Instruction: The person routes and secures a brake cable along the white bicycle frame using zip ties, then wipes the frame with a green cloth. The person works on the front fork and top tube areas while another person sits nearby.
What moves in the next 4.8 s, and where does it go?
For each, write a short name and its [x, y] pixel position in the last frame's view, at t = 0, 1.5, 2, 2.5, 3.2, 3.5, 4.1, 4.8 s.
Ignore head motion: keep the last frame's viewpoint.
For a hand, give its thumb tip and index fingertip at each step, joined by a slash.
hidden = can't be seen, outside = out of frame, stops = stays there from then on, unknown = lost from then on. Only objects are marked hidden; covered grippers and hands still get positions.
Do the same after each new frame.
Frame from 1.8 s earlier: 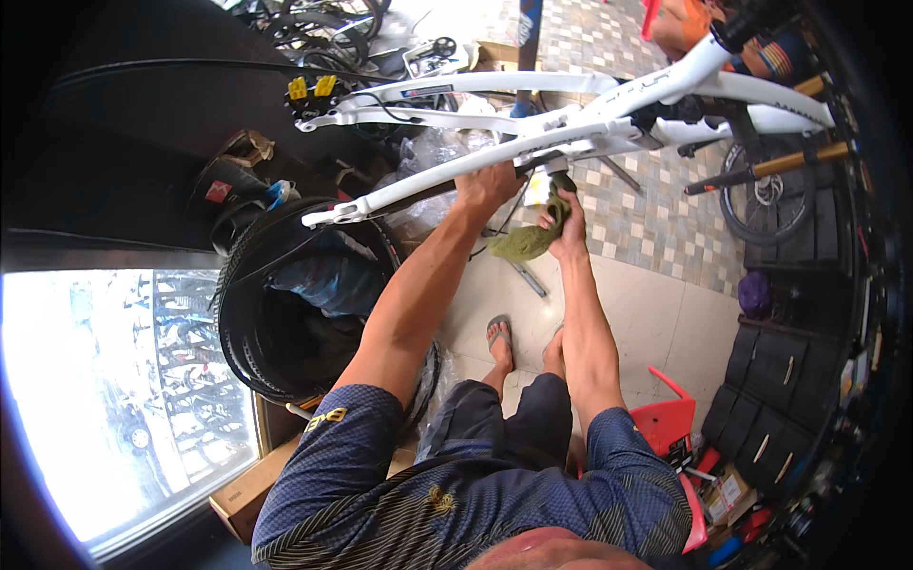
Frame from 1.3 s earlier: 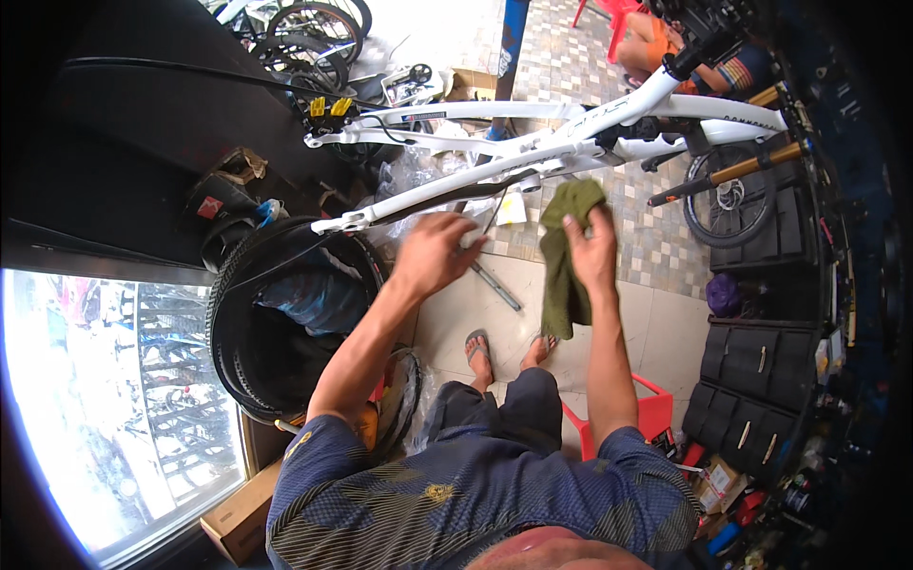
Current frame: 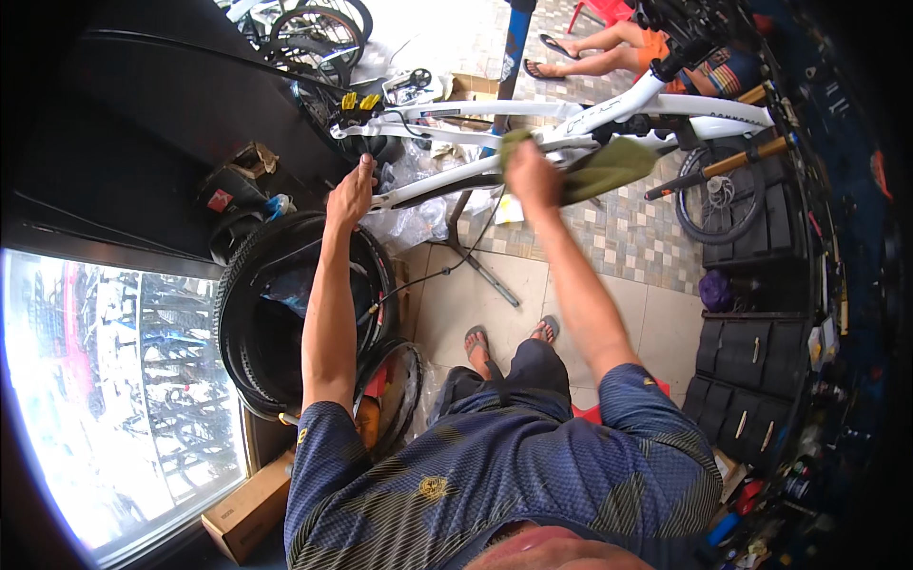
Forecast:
green cloth: [592, 168] [489, 183] [526, 165] [528, 154] [455, 183] [381, 285] [529, 232] [519, 345]
left hand: [365, 156]/[371, 165] [379, 166]/[375, 185] [377, 163]/[375, 184] [369, 161]/[370, 184] [366, 149]/[388, 166] [366, 171]/[381, 177] [378, 192]/[375, 194] [510, 370]/[492, 338]
right hand: [514, 150]/[520, 154] [407, 119]/[409, 112] [494, 108]/[495, 103] [398, 120]/[409, 105] [434, 212]/[467, 170] [389, 250]/[389, 198] [442, 221]/[471, 179] [533, 358]/[521, 333]

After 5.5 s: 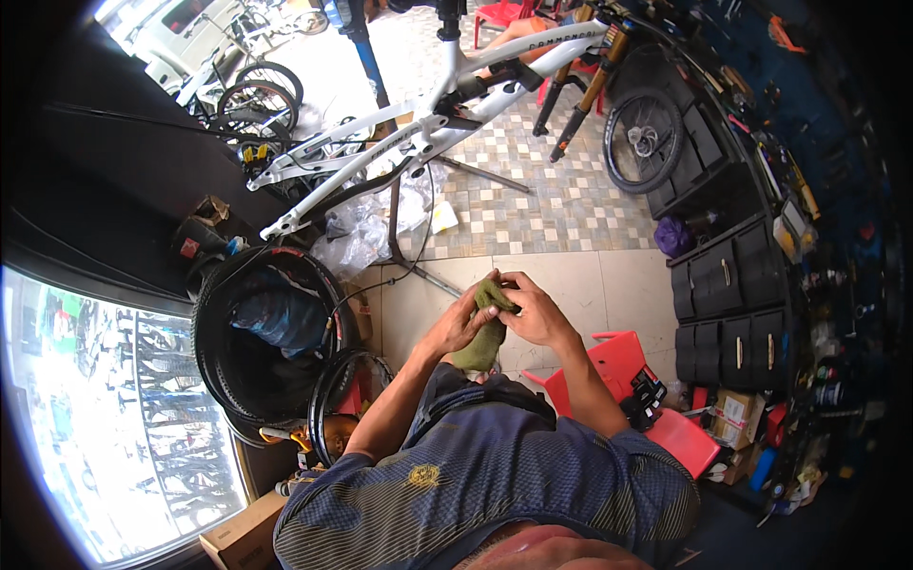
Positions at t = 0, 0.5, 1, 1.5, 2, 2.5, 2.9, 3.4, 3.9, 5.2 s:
green cloth: [485, 325] [504, 258] [472, 176] [430, 111] [470, 126] [487, 140] [524, 174] [493, 77] [590, 58] [569, 72]
left hand: [495, 310]/[494, 275] [490, 251]/[487, 237] [479, 152]/[465, 148] [348, 151]/[342, 163] [348, 154]/[345, 170] [347, 155]/[343, 168] [345, 156]/[340, 171] [339, 161]/[336, 178] [337, 164]/[335, 181] [332, 169]/[328, 188]
right hand: [500, 311]/[493, 292] [515, 269]/[515, 260] [476, 179]/[477, 166] [445, 104]/[432, 100] [431, 121]/[435, 119] [493, 110]/[487, 107] [538, 126]/[526, 123] [493, 54]/[496, 55] [586, 21]/[593, 28] [561, 25]/[563, 32]

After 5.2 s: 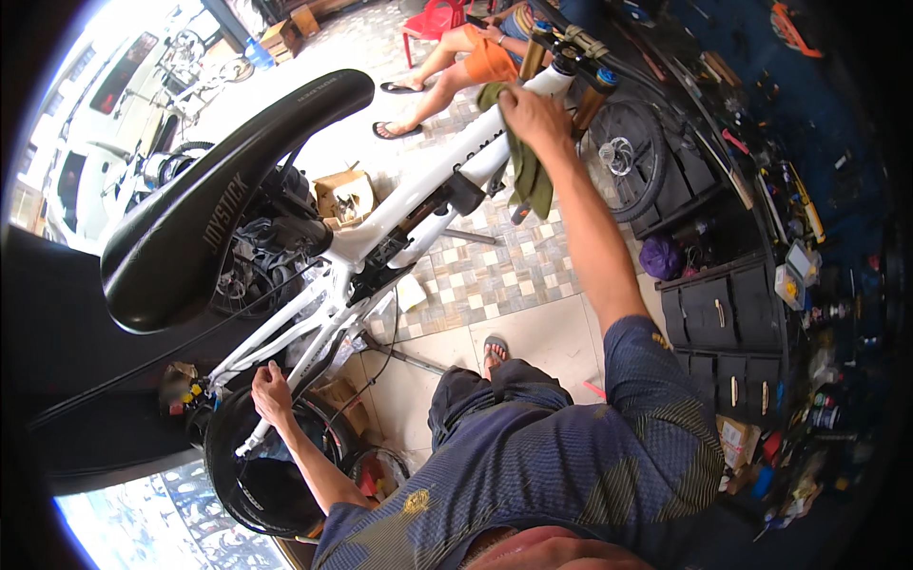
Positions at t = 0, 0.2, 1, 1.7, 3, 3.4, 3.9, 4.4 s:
green cloth: [525, 164] [434, 202] [411, 238] [416, 260] [411, 477] [398, 497] [347, 504] [266, 508]
left hand: [271, 361]/[276, 376] [272, 357]/[276, 372] [272, 361]/[276, 373] [272, 356]/[275, 369] [408, 491]/[403, 457] [388, 503]/[391, 495] [225, 488]/[223, 476] [225, 490]/[221, 481]
right hand: [506, 90]/[511, 93] [428, 174]/[427, 158] [409, 235]/[396, 213] [410, 230]/[414, 213] [405, 485]/[403, 461] [405, 507]/[401, 490] [342, 510]/[344, 496] [248, 485]/[236, 471]

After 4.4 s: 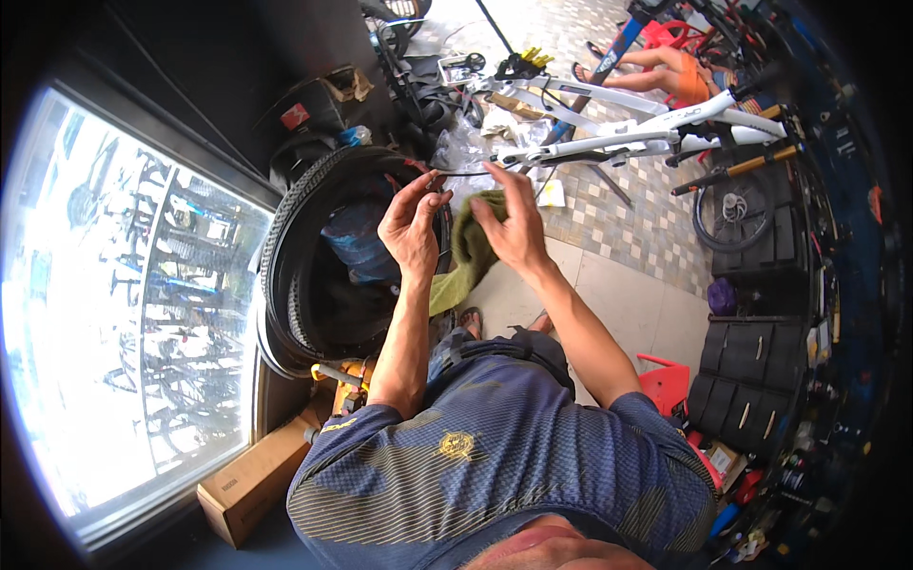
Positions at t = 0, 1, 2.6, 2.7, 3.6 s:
green cloth: [468, 254] [488, 252] [718, 305] [725, 310] [860, 301]
thin black bicycle cable: [456, 174] [474, 207] hidden hidden hidden
left hand: [427, 191]/[427, 177] [437, 190]/[453, 205] [701, 297]/[706, 288] [710, 299]/[716, 289] [783, 230]/[776, 240]
right hand: [477, 204]/[489, 173] [478, 209]/[481, 207] [732, 329]/[740, 321] [736, 336]/[745, 328] [855, 299]/[865, 304]

